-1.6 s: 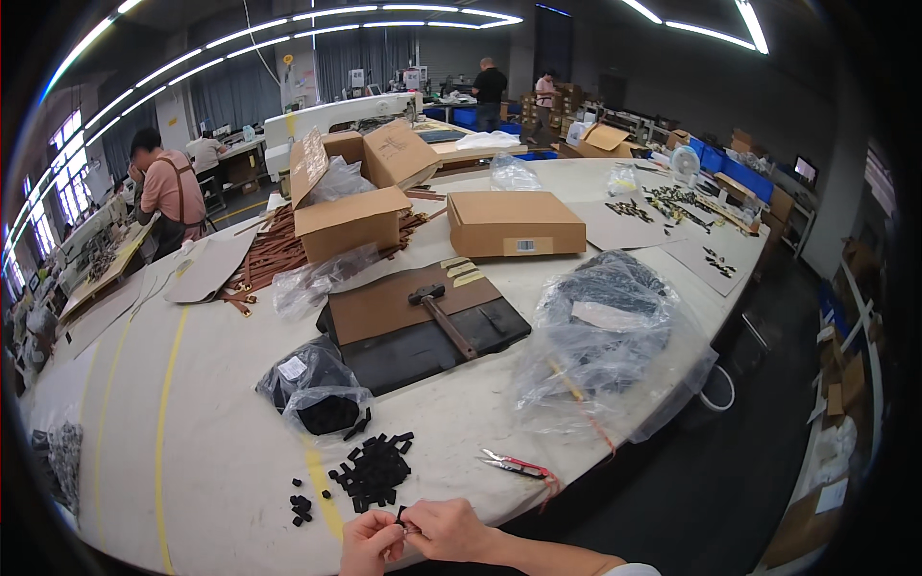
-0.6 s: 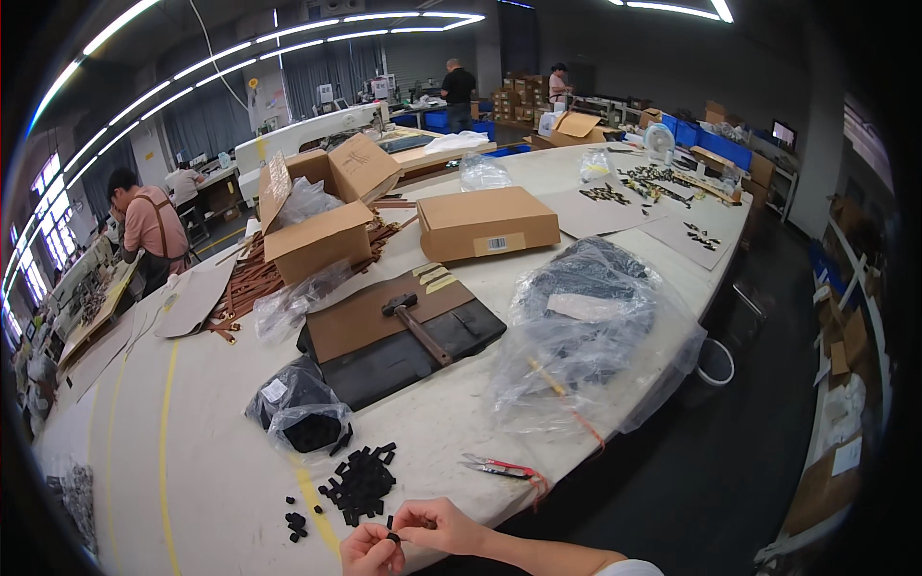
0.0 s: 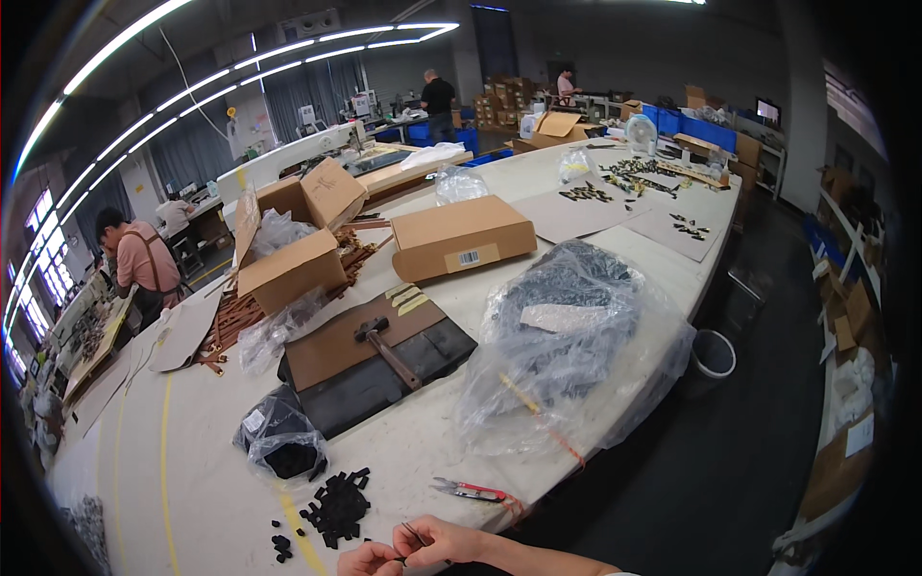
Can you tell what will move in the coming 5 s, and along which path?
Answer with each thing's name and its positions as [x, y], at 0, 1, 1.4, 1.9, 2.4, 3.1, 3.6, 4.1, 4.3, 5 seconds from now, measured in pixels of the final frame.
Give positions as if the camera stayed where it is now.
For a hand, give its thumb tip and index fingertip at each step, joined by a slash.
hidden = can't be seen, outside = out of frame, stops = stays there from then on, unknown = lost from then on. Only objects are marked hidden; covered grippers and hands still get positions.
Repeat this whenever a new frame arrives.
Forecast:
metal tweezers: [412, 534] [396, 524] [394, 530] [374, 533] [373, 544] [382, 551] [356, 533] [362, 528] [357, 536] [340, 554]
small black fabric loop: [399, 560] [388, 539] [380, 532] [364, 536] [362, 544] [372, 551] [351, 535] [354, 530] [348, 537] [328, 556]
left hand: [396, 559]/[397, 556] [387, 543]/[384, 539] [382, 535]/[379, 534] [359, 534]/[364, 532] [354, 540]/[359, 536] [367, 546]/[375, 546] [341, 531]/[349, 526] [340, 524]/[362, 534] [335, 529]/[352, 534] [312, 556]/[326, 558]
right hand: [405, 557]/[403, 555] [395, 537]/[396, 531] [391, 535]/[396, 529] [388, 537]/[387, 537] [383, 548]/[383, 548] [394, 555]/[393, 549] [371, 541]/[372, 539] [374, 532]/[367, 520] [369, 537]/[362, 528] [344, 559]/[342, 552]

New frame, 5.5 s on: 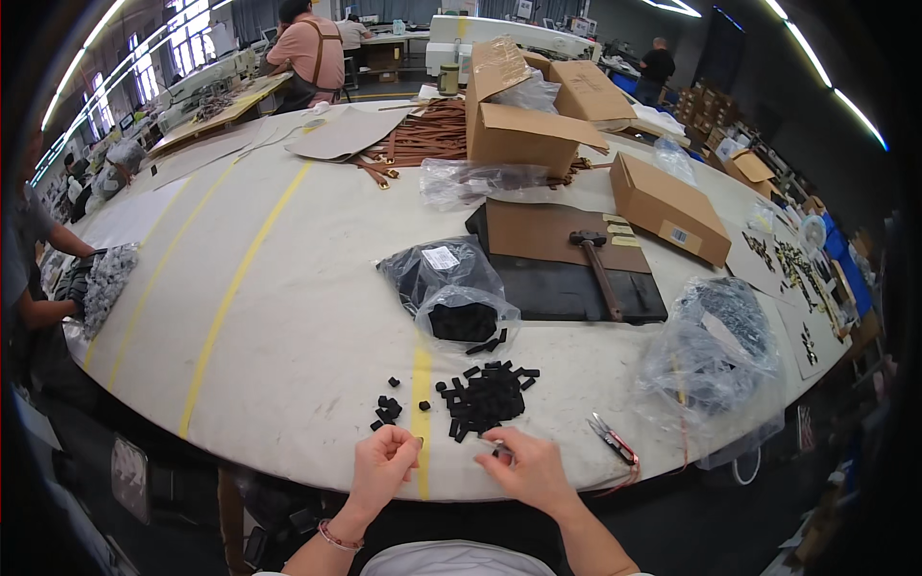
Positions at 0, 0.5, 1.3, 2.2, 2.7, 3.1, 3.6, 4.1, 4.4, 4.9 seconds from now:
metal tweezers: [497, 448] [547, 373] [489, 446] hidden hidden hidden hidden [502, 452] [494, 451] [481, 448]
small black fabric loop: [526, 384] [534, 383] [470, 439] hidden hidden hidden [486, 465] [480, 458] [477, 454] [471, 447]
left hand: [419, 441]/[414, 448] [412, 434]/[401, 436] [471, 450]/[477, 445] [518, 448]/[516, 452] [533, 450]/[530, 454] [513, 455]/[516, 454] [485, 468]/[491, 463] [481, 473]/[483, 472] [487, 457]/[490, 451] [461, 445]/[471, 439]
right hand: [487, 453]/[493, 440] [548, 381]/[554, 373] [477, 451]/[470, 449] [525, 460]/[530, 456] [537, 460]/[538, 453] [516, 464]/[521, 460] [492, 452]/[492, 451] [485, 477]/[493, 476] [486, 450]/[491, 443] [488, 460]/[484, 451]

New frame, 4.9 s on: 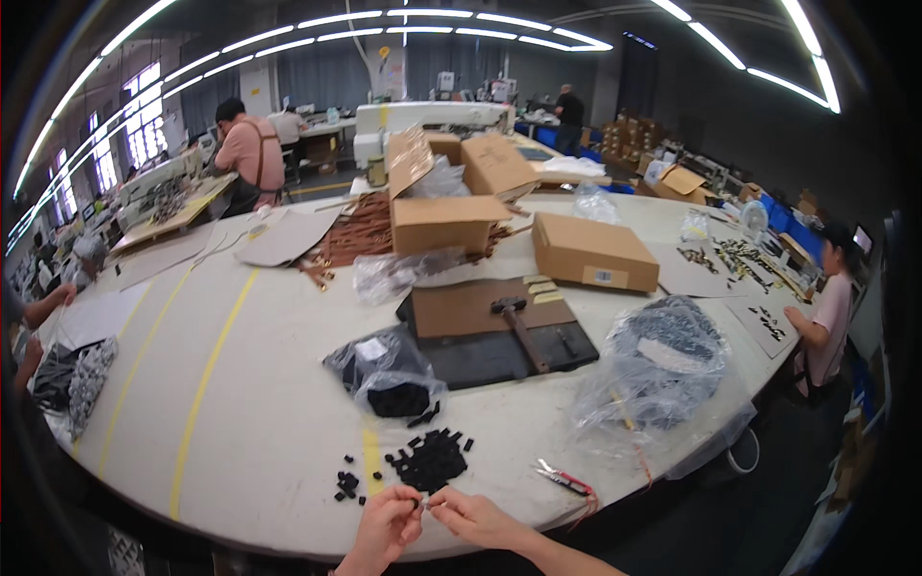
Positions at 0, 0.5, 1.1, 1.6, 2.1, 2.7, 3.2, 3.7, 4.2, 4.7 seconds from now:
metal tweezers: [429, 504] [426, 519] [422, 521] [428, 505] [455, 469] [455, 476] [461, 486] [477, 491] [467, 487] [446, 424]
small black fabric loop: [421, 504] [415, 517] [412, 520] [415, 506] [363, 495] [358, 496] hidden hidden hidden hidden
small cluster of black fabric loops: [347, 484] [347, 484] [347, 484] [347, 484] [347, 484] [347, 484] [336, 481] stops
left hand: [410, 503]/[417, 497] [404, 516]/[415, 508] [410, 522]/[420, 519] [386, 506]/[405, 513] [353, 494]/[364, 503] [386, 501]/[397, 511] [386, 483]/[376, 459] [383, 463]/[388, 446] [349, 459]/[347, 449] [422, 441]/[429, 441]
right hand: [437, 513]/[434, 507] [435, 524]/[434, 522] [435, 530]/[437, 525] [430, 513]/[431, 500] [456, 481]/[460, 469] [454, 484]/[454, 477] [449, 501]/[449, 493] [466, 505]/[465, 500] [461, 498]/[458, 495] [432, 444]/[435, 433]

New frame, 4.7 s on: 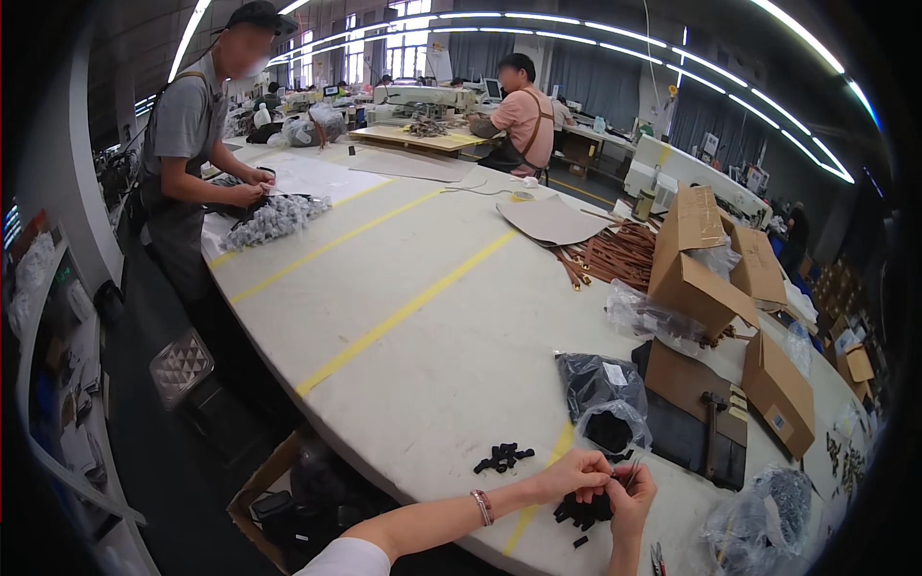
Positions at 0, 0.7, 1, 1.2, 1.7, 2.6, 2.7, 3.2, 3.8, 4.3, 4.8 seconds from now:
metal tweezers: [632, 472] [670, 473] [664, 476] [671, 465] [612, 497] [646, 485] [649, 484] [664, 478] [649, 476] [641, 478] [610, 466]
small black fabric loop: [611, 474] hidden hidden hidden [590, 486] [598, 487] [599, 487] [603, 488] [598, 483] [597, 482] [588, 447]
left hand: [608, 475]/[609, 478] [609, 485]/[614, 485] [605, 492]/[613, 492] [603, 489]/[608, 489] [584, 481]/[594, 482] [601, 490]/[607, 490] [600, 491]/[606, 491] [595, 485]/[603, 483] [591, 481]/[598, 479] [590, 480]/[597, 479] [579, 446]/[584, 442]
right hand: [609, 481]/[618, 474] [674, 469]/[659, 465] [676, 470]/[660, 470] [669, 465]/[656, 467] [602, 488]/[600, 481] [674, 477]/[668, 475] [671, 475]/[665, 473] [656, 468]/[653, 468] [642, 470]/[635, 474] [635, 472]/[631, 473] [591, 459]/[591, 453]

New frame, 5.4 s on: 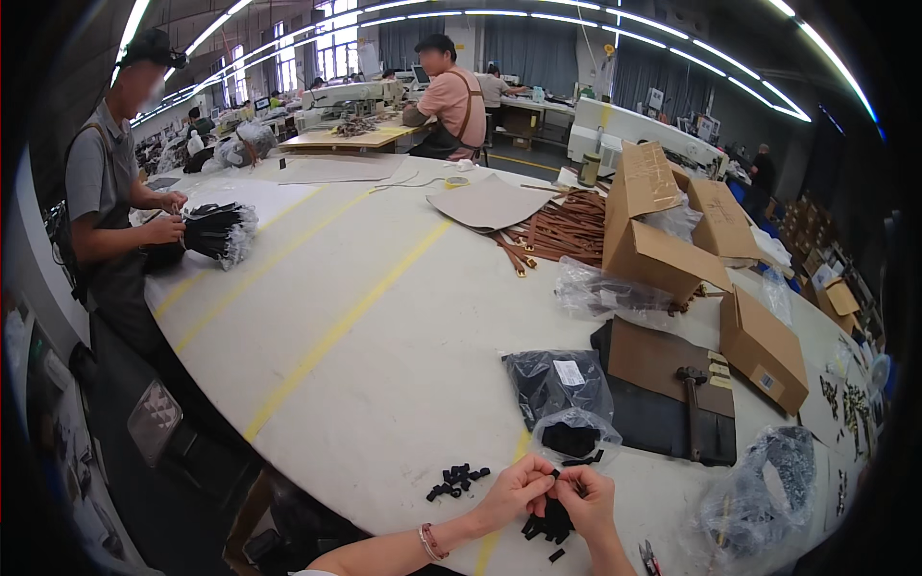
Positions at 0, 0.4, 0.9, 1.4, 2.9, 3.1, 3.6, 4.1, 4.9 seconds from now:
metal tweezers: [579, 487] [586, 491] [586, 473] [579, 492] [572, 492] [577, 492] [591, 466] [581, 481] [571, 493]
small black fabric loop: [555, 474] [565, 478] [560, 476] [557, 482] [558, 476] [558, 480] [556, 489] [554, 498] hidden
left hand: [548, 478]/[551, 475] [558, 481]/[561, 476] [547, 482]/[549, 478] [547, 488]/[544, 485] [554, 478]/[551, 485] [558, 482]/[562, 486] [564, 488]/[561, 491] [549, 494]/[548, 492] [549, 497]/[546, 489]
right hand: [558, 481]/[560, 480] [565, 486]/[565, 486] [565, 481]/[561, 483] [560, 486]/[563, 482] [563, 484]/[563, 477] [567, 483]/[566, 477] [570, 482]/[567, 482] [555, 501]/[563, 495] [555, 489]/[560, 482]

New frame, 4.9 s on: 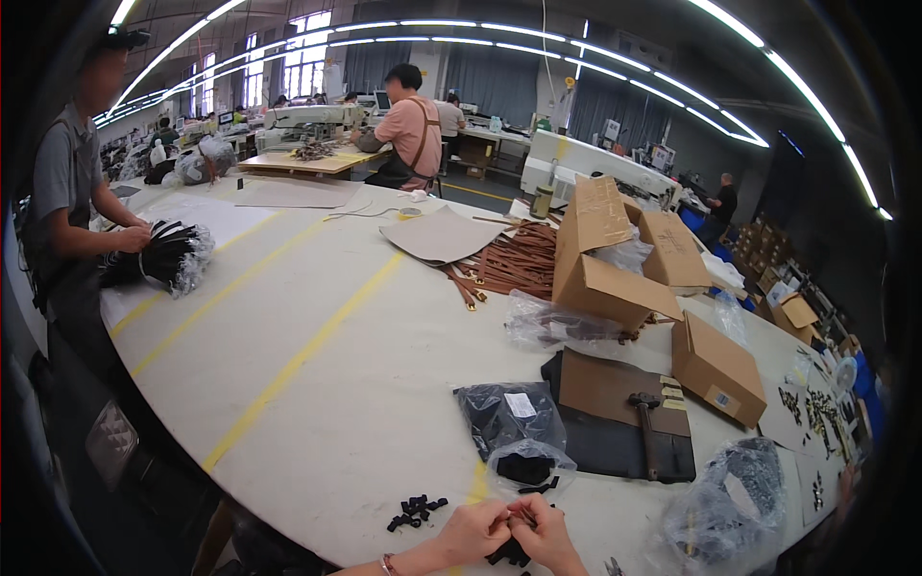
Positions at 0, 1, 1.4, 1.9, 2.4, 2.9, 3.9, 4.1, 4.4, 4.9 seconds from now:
metal tweezers: [526, 518] [498, 510] [501, 519] [496, 521] [512, 499] [502, 508] [518, 575] outside [512, 575] [497, 558]
small cluster of black fabric loops: [415, 511] [415, 511] [415, 511] [415, 511] [415, 511] [415, 511] [409, 510] [416, 502] [437, 488] [416, 494]
left hand: [504, 524]/[500, 517] [479, 502]/[491, 498] [478, 507]/[492, 505] [481, 512]/[495, 513] [494, 519]/[499, 514] [483, 495]/[488, 504] [403, 533]/[396, 510] [432, 522]/[440, 492] [449, 510]/[461, 488] [462, 565]/[467, 567]
right hand: [509, 516]/[514, 509] [503, 518]/[497, 509] [503, 525]/[495, 515] [503, 530]/[494, 525] [512, 508]/[515, 500] [505, 511]/[507, 503] outside outside outside outside/[482, 565]

